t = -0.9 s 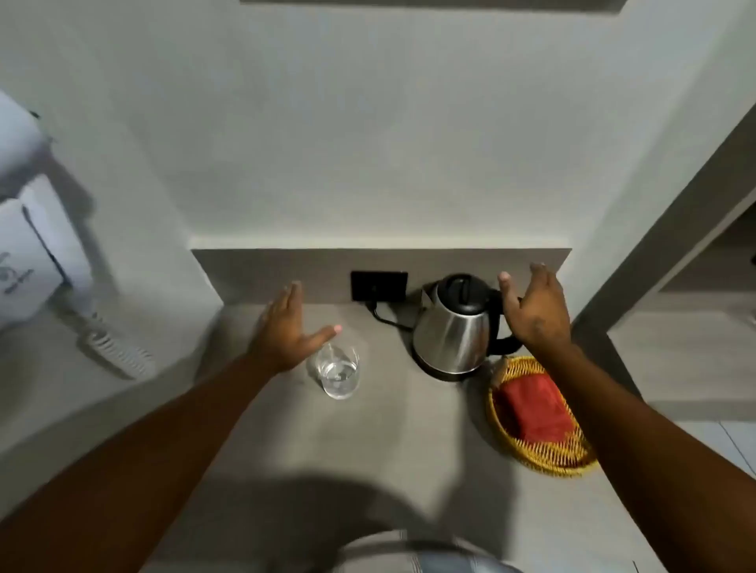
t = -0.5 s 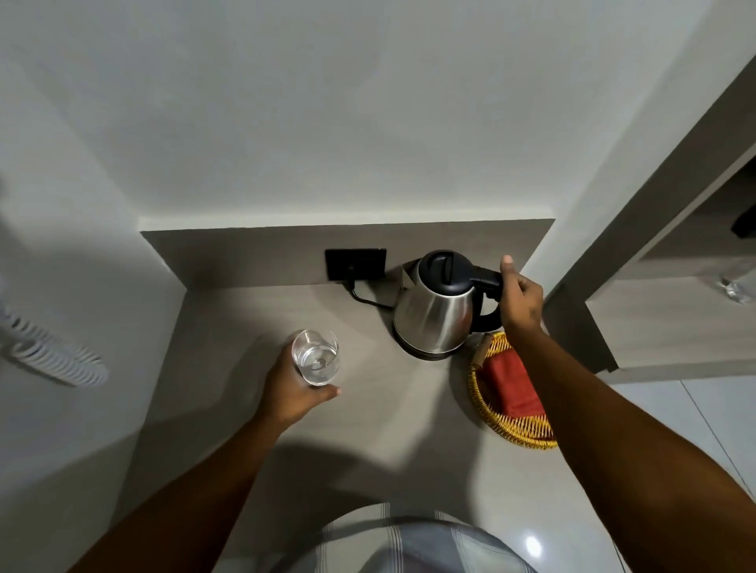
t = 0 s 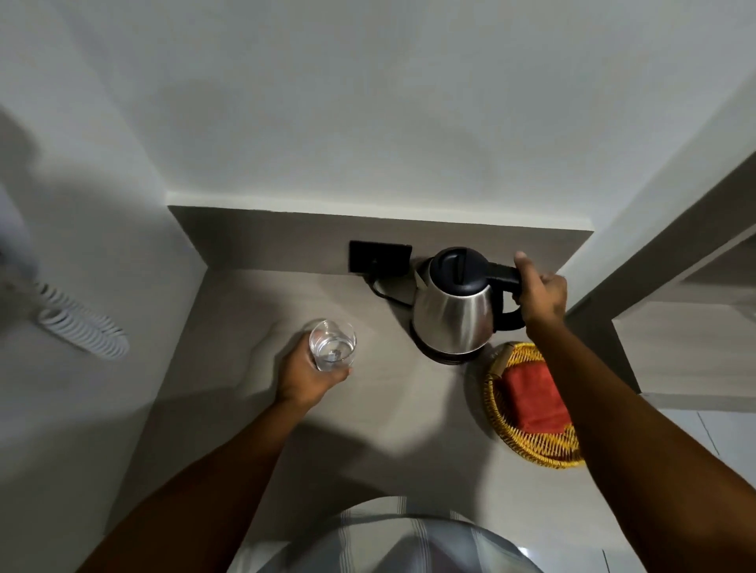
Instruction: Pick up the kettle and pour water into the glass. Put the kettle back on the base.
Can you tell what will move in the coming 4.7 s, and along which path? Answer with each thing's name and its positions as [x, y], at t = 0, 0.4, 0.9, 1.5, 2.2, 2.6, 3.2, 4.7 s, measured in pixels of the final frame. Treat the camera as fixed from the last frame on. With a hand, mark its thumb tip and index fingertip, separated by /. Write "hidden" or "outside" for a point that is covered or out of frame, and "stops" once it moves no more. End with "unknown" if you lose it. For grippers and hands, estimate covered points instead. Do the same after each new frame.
stainless steel kettle with black handle: [456, 302] [411, 307] [386, 308] [381, 286] [386, 271] [386, 267] [389, 277] [456, 310]
right hand: [518, 253]/[516, 285] [401, 232]/[420, 262] [330, 262]/[367, 265] [305, 259]/[354, 255] [307, 246]/[356, 244] [308, 238]/[359, 239] [322, 241]/[372, 245] [528, 277]/[517, 297]

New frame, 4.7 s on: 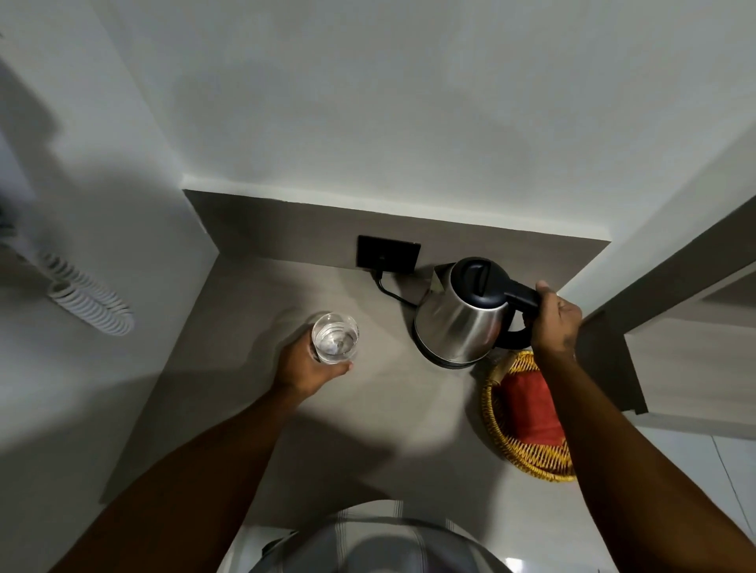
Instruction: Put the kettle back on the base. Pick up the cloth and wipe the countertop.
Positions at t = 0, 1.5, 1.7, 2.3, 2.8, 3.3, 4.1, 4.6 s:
clear drinking glass: [334, 338] [338, 338] [338, 338] [339, 334] [307, 309] [309, 320] [334, 336] [339, 339]
folded red cloth: hidden [495, 387] [421, 384] [404, 381] [331, 354] [362, 345] [364, 386] [365, 388]
left hand: [354, 371]/[334, 333] [345, 391]/[311, 355] [345, 391]/[311, 355] [358, 361]/[330, 321] [330, 332]/[299, 296] [332, 346]/[302, 304] [352, 362]/[328, 316] [357, 367]/[334, 319]
right hand: [541, 284]/[528, 305] [472, 404]/[507, 356] [406, 407]/[423, 357] [381, 390]/[409, 357] [307, 380]/[320, 342] [345, 364]/[357, 335] [350, 417]/[362, 376] [351, 411]/[364, 377]

